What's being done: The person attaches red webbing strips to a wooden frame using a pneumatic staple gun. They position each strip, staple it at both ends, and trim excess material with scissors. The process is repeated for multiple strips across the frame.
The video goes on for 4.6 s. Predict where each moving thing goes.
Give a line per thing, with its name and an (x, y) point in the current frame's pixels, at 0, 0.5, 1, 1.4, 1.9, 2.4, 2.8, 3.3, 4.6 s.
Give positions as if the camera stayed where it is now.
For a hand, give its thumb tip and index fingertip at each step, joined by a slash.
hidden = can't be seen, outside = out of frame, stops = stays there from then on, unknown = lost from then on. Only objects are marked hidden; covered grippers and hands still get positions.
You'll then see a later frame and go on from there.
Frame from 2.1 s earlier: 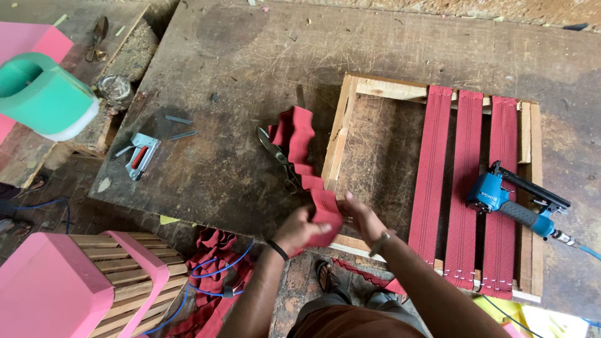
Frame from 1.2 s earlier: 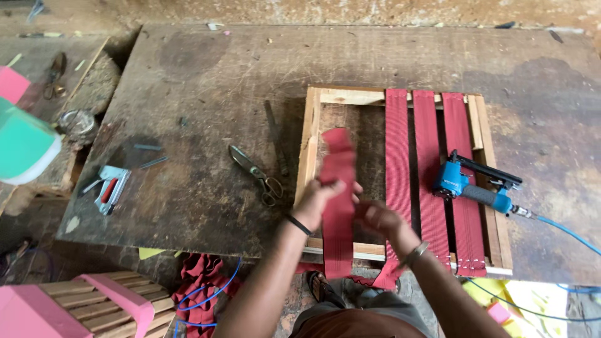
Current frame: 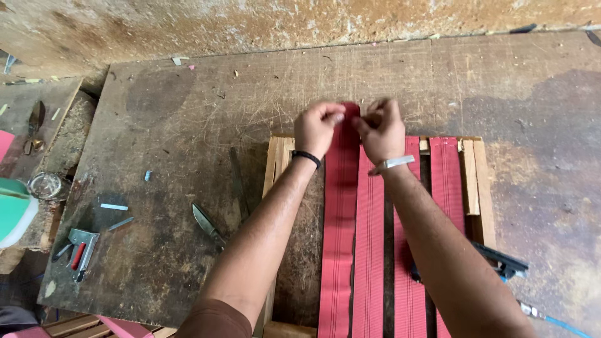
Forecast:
red webbing strip: (339, 225) (340, 224) (339, 230) (344, 229) (347, 232) (346, 230) (347, 231) (350, 232) (360, 230)
blue pneumatic staple gun: (493, 263) (493, 263) (493, 263) (493, 263) (493, 263) (493, 263) (472, 267) (460, 253) (375, 149)
left hand: (342, 117)/(344, 113) (338, 146)/(342, 134) (344, 147)/(349, 134) (349, 141)/(349, 129) (345, 137)/(346, 136) (344, 132)/(345, 133) (345, 129)/(347, 131) (347, 131)/(347, 131) (346, 138)/(339, 100)
right hand: (359, 123)/(365, 114) (351, 149)/(352, 132) (354, 148)/(355, 134) (354, 143)/(354, 129) (355, 140)/(360, 137) (366, 145)/(370, 141) (457, 264)/(469, 237) (435, 266)/(459, 249) (353, 143)/(354, 144)

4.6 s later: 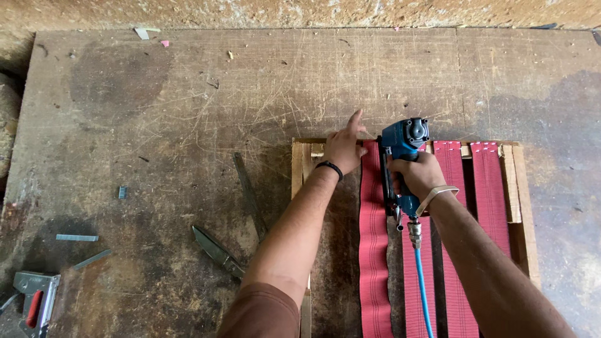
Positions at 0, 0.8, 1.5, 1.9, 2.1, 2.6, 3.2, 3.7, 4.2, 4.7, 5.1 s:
red webbing strip: (374, 242) (376, 246) (376, 246) (376, 246) (376, 246) (376, 246) (384, 251) (376, 265) (376, 264) (373, 270) (365, 230)
blue pneumatic staple gun: (402, 164) (391, 170) (420, 171) (418, 171) (433, 175) (466, 210) (449, 204) stops
left hand: (367, 151)/(359, 108) (348, 147)/(349, 112) (345, 145)/(347, 110) (343, 143)/(346, 111) (343, 142)/(347, 111) (361, 171)/(349, 151) (406, 298)/(419, 302) (393, 333)/outside outside outside outside
right hand: (390, 165)/(389, 166) (382, 174)/(383, 176) (409, 171)/(408, 174) (406, 172)/(408, 178) (419, 177)/(422, 177) (448, 267)/(461, 242) outside/(434, 332) outside outside/(423, 333) outside/(422, 331) outside

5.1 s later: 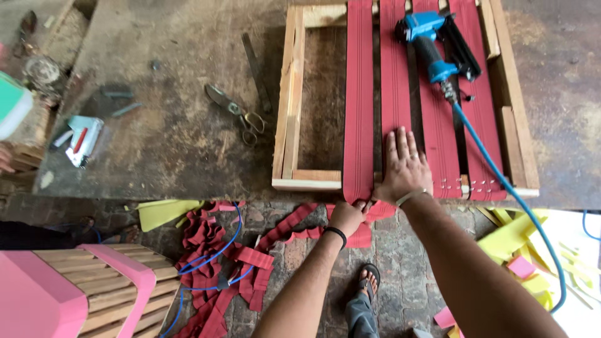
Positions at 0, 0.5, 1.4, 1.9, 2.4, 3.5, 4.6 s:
red webbing strip: (359, 99) (363, 104) (380, 109) (392, 114) (394, 116) (384, 102) (345, 60)
blue pneumatic staple gun: (435, 47) (435, 47) (449, 183) (421, 217) (401, 213) (423, 233) (357, 117)
left hand: (365, 205)/(364, 211) (368, 204)/(365, 214) (384, 212)/(379, 212) (390, 208)/(380, 215) (389, 214)/(386, 215) (390, 195)/(392, 203) (311, 142)/(296, 135)
right hand: (371, 191)/(395, 129) (346, 167)/(367, 118) (427, 189)/(444, 179) (406, 218)/(410, 228) (381, 214)/(383, 214) (403, 231)/(409, 248) (346, 114)/(332, 105)

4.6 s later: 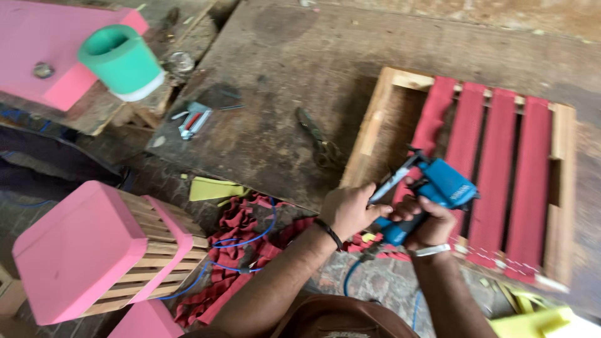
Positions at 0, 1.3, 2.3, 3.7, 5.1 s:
red webbing strip: (428, 136) (428, 136) (428, 136) (425, 146) (427, 167)
blue pneumatic staple gun: (424, 195) (346, 130) (529, 246) (524, 197) (517, 224)
strip of staples: (228, 107) (308, 94) hidden hidden hidden
left hand: (384, 209)/(370, 196) (309, 105)/(312, 100) (436, 216)/(446, 207) (431, 142)/(429, 146) (404, 236)/(406, 252)
right hand: (425, 201)/(411, 183) (363, 154)/(359, 139) (516, 257)/(504, 226) (481, 221)/(506, 192) (416, 237)/(455, 190)

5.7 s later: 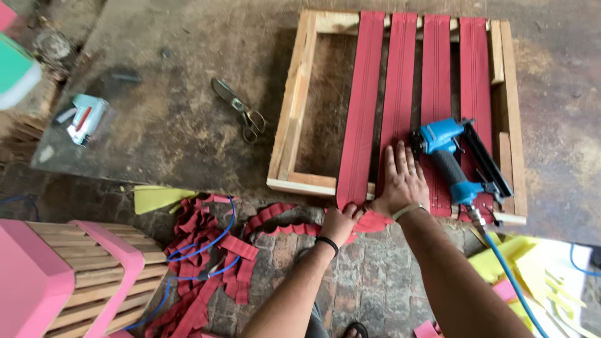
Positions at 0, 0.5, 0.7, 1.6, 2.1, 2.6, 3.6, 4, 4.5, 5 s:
red webbing strip: (362, 111) (362, 107) (357, 108) (371, 105) (376, 108) (378, 108) (370, 107) (356, 99) (347, 102) (347, 102)
blue pneumatic staple gun: (457, 161) (457, 161) (450, 143) (386, 219) (374, 214) (363, 208) (392, 208) (485, 138) (482, 129) (460, 138)
large brass-handled scissors: (239, 107) (239, 107) (239, 107) (239, 107) (239, 107) (239, 107) (239, 107) (239, 107) (239, 107) (216, 98)
left hand: (359, 209)/(357, 214) (357, 209)/(355, 220) (356, 202)/(355, 212) (368, 203)/(362, 219) (370, 204)/(366, 209) (374, 213)/(366, 219) (369, 204)/(364, 219) (350, 200)/(349, 204) (273, 175)/(271, 179) (249, 112)/(226, 111)
right hand: (364, 206)/(393, 143) (331, 171)/(353, 130) (398, 156)/(440, 130) (377, 236)/(385, 236) (365, 231)/(373, 232) (356, 224)/(363, 231) (389, 222)/(396, 230) (475, 171)/(480, 135) (459, 160)/(460, 133) (378, 201)/(384, 169)

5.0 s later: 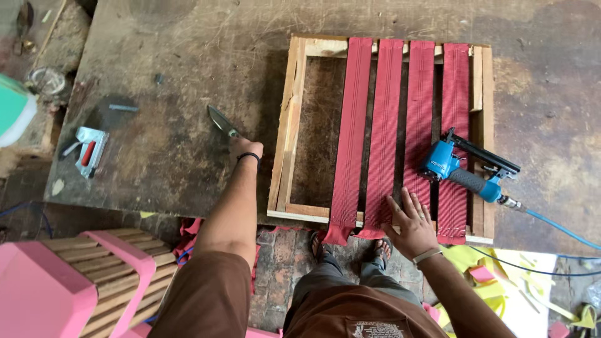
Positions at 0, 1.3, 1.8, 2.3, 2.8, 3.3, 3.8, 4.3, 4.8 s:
red webbing strip: (351, 136) (351, 136) (337, 141) (332, 141) (340, 135) (346, 129) (340, 131) (334, 129) (346, 127)
large brass-handled scissors: (230, 131) (435, 245) (435, 249) (419, 251) (409, 252) (406, 250) (379, 241) (349, 241) (363, 194)
left hand: (260, 139)/(239, 139) (374, 242)/(350, 234) (357, 236)/(345, 230) (360, 242)/(355, 238) (361, 245)/(354, 244) (327, 243)/(321, 244) (330, 237)/(327, 236) (326, 236)/(321, 233) (283, 247)/(286, 249)
right hand: (384, 226)/(390, 196) (459, 269)/(467, 266) (454, 254)/(466, 253) (438, 257)/(451, 250) (425, 256)/(441, 251) (435, 256)/(445, 254) (405, 249)/(416, 243) (379, 244)/(390, 243) (377, 206)/(382, 209)

